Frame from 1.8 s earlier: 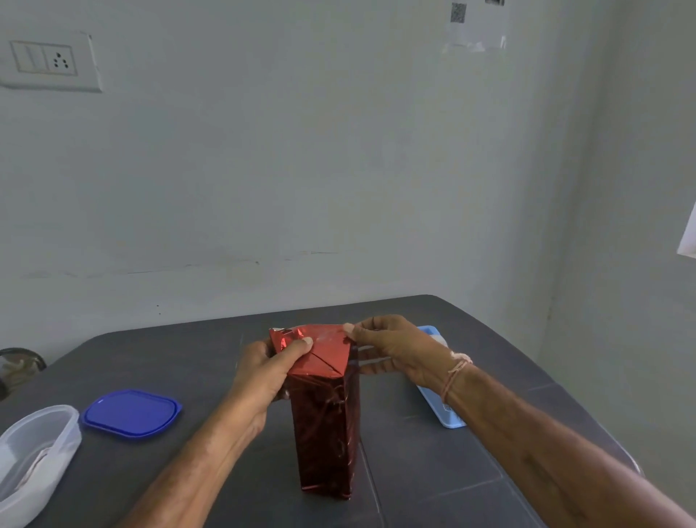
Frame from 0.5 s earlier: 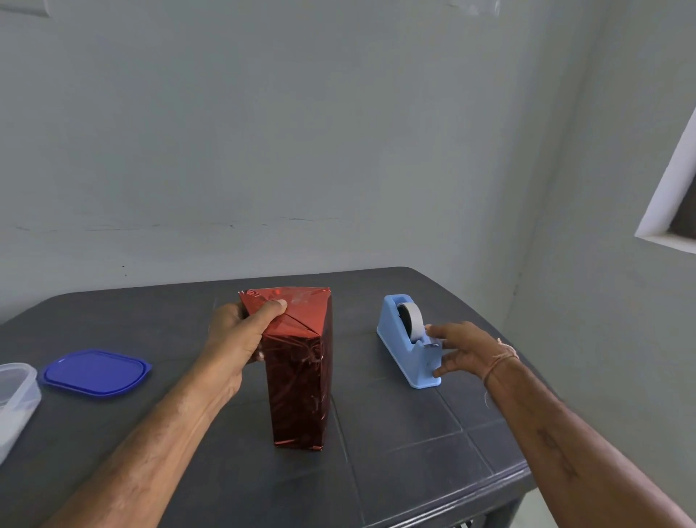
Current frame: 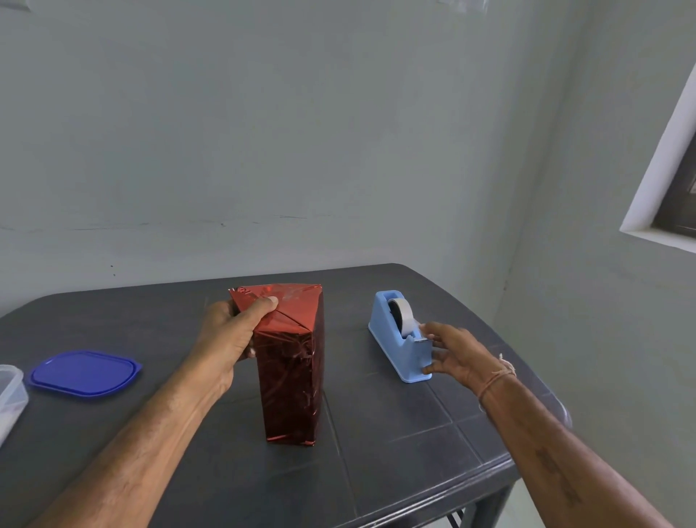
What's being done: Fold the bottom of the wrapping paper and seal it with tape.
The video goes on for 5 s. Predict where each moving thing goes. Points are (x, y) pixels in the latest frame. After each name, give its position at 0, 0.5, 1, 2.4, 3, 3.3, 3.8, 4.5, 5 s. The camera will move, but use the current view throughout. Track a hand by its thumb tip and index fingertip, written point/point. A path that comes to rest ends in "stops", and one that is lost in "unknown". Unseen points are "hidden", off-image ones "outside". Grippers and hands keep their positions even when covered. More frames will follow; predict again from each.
piece of clear tape: hidden hidden (421, 345) (290, 291) (278, 300) (278, 301) hidden hidden hidden
right hand: (417, 333)/(419, 339) (422, 344)/(424, 356) (425, 349)/(421, 360) (287, 274)/(313, 291) (273, 295)/(297, 302) (271, 294)/(293, 302) (269, 302)/(293, 307) (274, 313)/(294, 309) unknown

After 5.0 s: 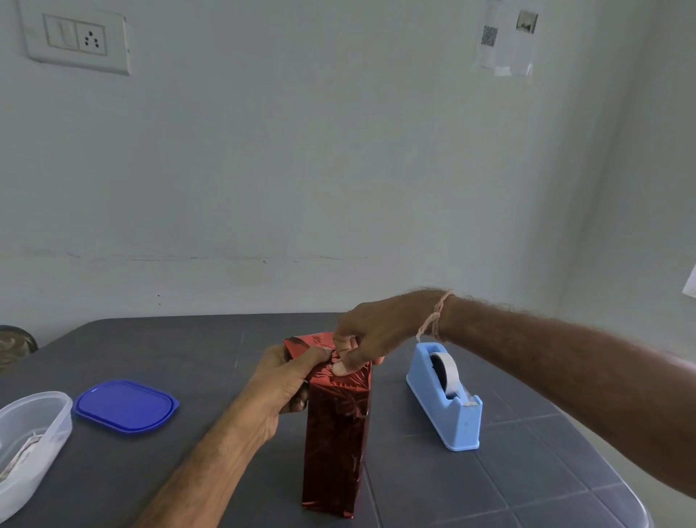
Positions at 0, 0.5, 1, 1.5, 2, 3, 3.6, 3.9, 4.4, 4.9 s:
box wrapped in red foil: (335, 426) (335, 425) (335, 426) (335, 427) (335, 418) (350, 414) (350, 418) (349, 427) (347, 440) (343, 444)
left hand: (331, 346)/(329, 362) (329, 347)/(326, 361) (330, 348)/(324, 360) (328, 349)/(324, 362) (333, 345)/(324, 351) (353, 359)/(341, 312) (356, 346)/(343, 318) (348, 398)/(338, 336) (344, 399)/(340, 356) (347, 394)/(339, 356)

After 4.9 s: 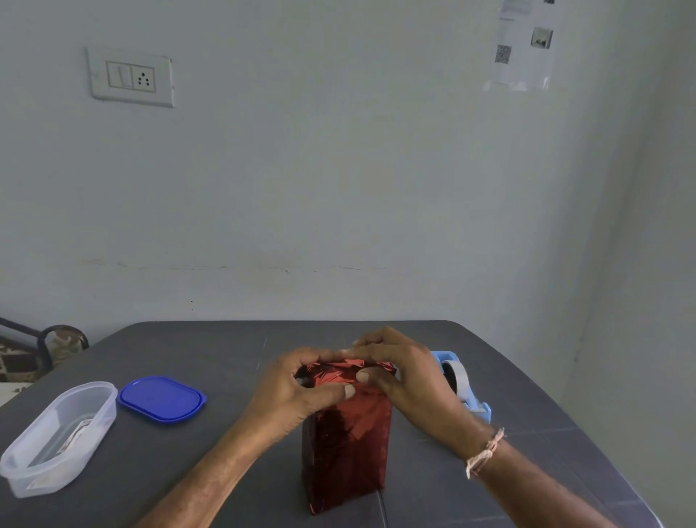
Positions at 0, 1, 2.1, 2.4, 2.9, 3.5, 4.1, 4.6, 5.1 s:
box wrapped in red foil: (347, 435) (334, 423) stops
left hand: (352, 389)/(346, 356) (332, 358)/(334, 352) (338, 363)/(341, 339) (336, 355)/(336, 340) (338, 361)/(336, 343) stops
right hand: (360, 373)/(346, 352) (366, 364)/(356, 358) (345, 350)/(355, 343) (343, 352)/(350, 344) (353, 353)/(351, 349) (470, 393)/(478, 408) (473, 398)/(474, 402) (474, 406)/(476, 415) (480, 420)/(480, 432)

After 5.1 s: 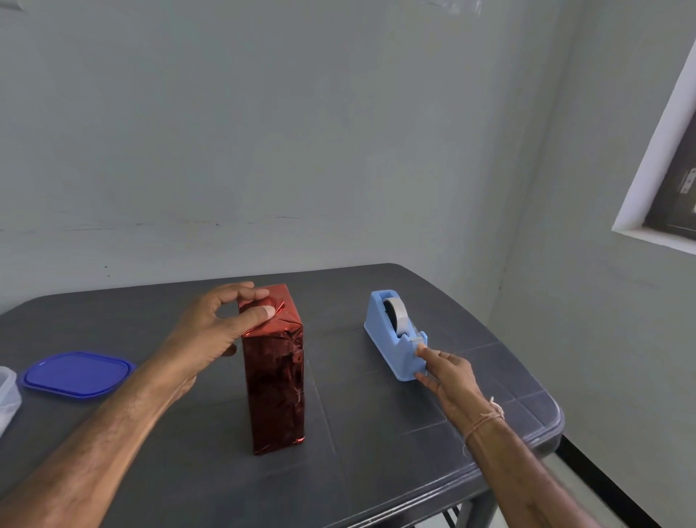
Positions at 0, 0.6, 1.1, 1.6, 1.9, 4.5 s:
piece of clear tape: hidden (416, 344) (414, 355) (377, 308) (284, 283) hidden
right hand: (418, 346)/(418, 357) (418, 350)/(412, 359) (414, 364)/(413, 369) (371, 310)/(368, 317) (281, 267)/(299, 289) (317, 271)/(326, 276)

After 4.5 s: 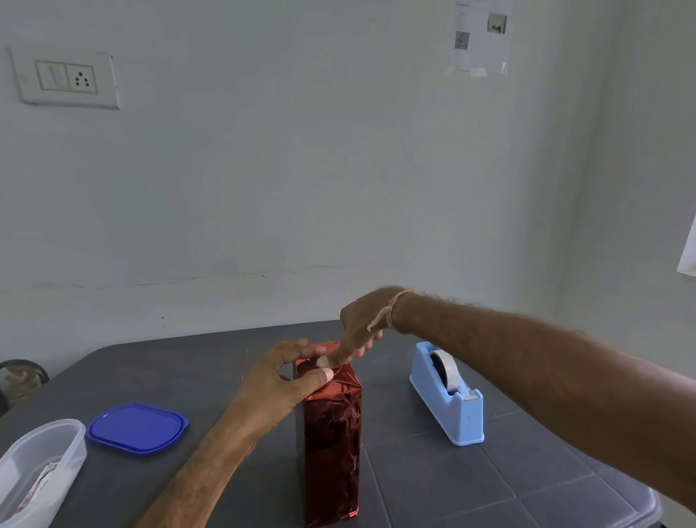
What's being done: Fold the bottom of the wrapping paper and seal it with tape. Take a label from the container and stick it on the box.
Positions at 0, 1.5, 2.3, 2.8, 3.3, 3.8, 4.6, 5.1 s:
box wrapped in red foil: (329, 434) (331, 430) (330, 432) (329, 434) (328, 433) (337, 433) (343, 432) (341, 440)
left hand: (333, 366)/(327, 346) (325, 371)/(327, 343) (324, 371)/(326, 344) (325, 370)/(319, 339) (324, 369)/(317, 338) (341, 346)/(325, 329) (328, 426)/(320, 399) (325, 440)/(313, 410)
right hand: (371, 330)/(378, 334) (339, 351)/(337, 375) (342, 355)/(347, 362) (322, 345)/(334, 357) (330, 347)/(331, 364) (336, 422)/(361, 376) (360, 395)/(351, 389) (358, 412)/(348, 402)

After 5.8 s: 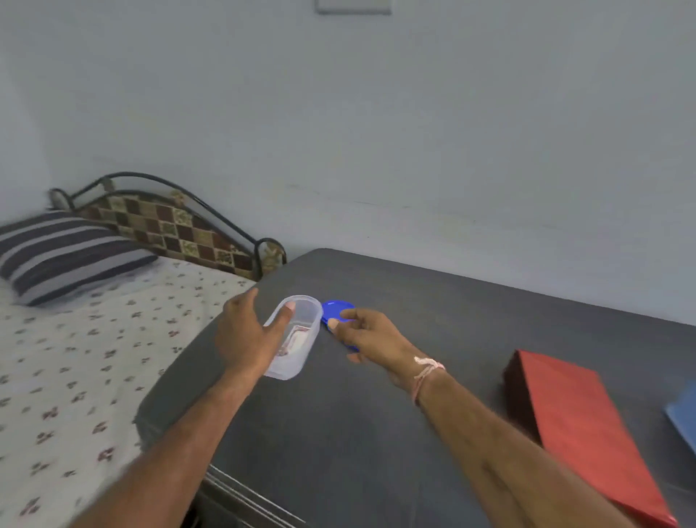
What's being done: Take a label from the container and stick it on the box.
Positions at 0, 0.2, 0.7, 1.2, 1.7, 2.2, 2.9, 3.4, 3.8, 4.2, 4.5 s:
clear plastic container: (293, 337) (292, 338) (321, 376) (323, 378) (322, 380) (322, 383) (342, 388) stops
white label with purple flowers: hidden hidden (325, 375) (323, 372) (326, 369) (326, 350) (403, 380) (486, 454) (479, 463) (477, 469) (471, 470)
left hand: (292, 302)/(259, 295) (280, 332)/(277, 343) (303, 358)/(295, 372) (304, 358)/(297, 372) (302, 359)/(298, 374) (303, 356)/(303, 369) (375, 362)/(377, 377) (450, 413)/(464, 420) (454, 430)/(455, 427) (444, 436)/(449, 444) (444, 436)/(450, 451)
right hand: (329, 322)/(340, 314) (297, 320)/(314, 310) (326, 373)/(321, 344) (323, 380)/(321, 348) (331, 347)/(321, 343) (340, 330)/(333, 330) (398, 355)/(396, 346) (471, 411)/(466, 417) (465, 420)/(456, 426) (454, 427)/(450, 433) (452, 427)/(448, 437)

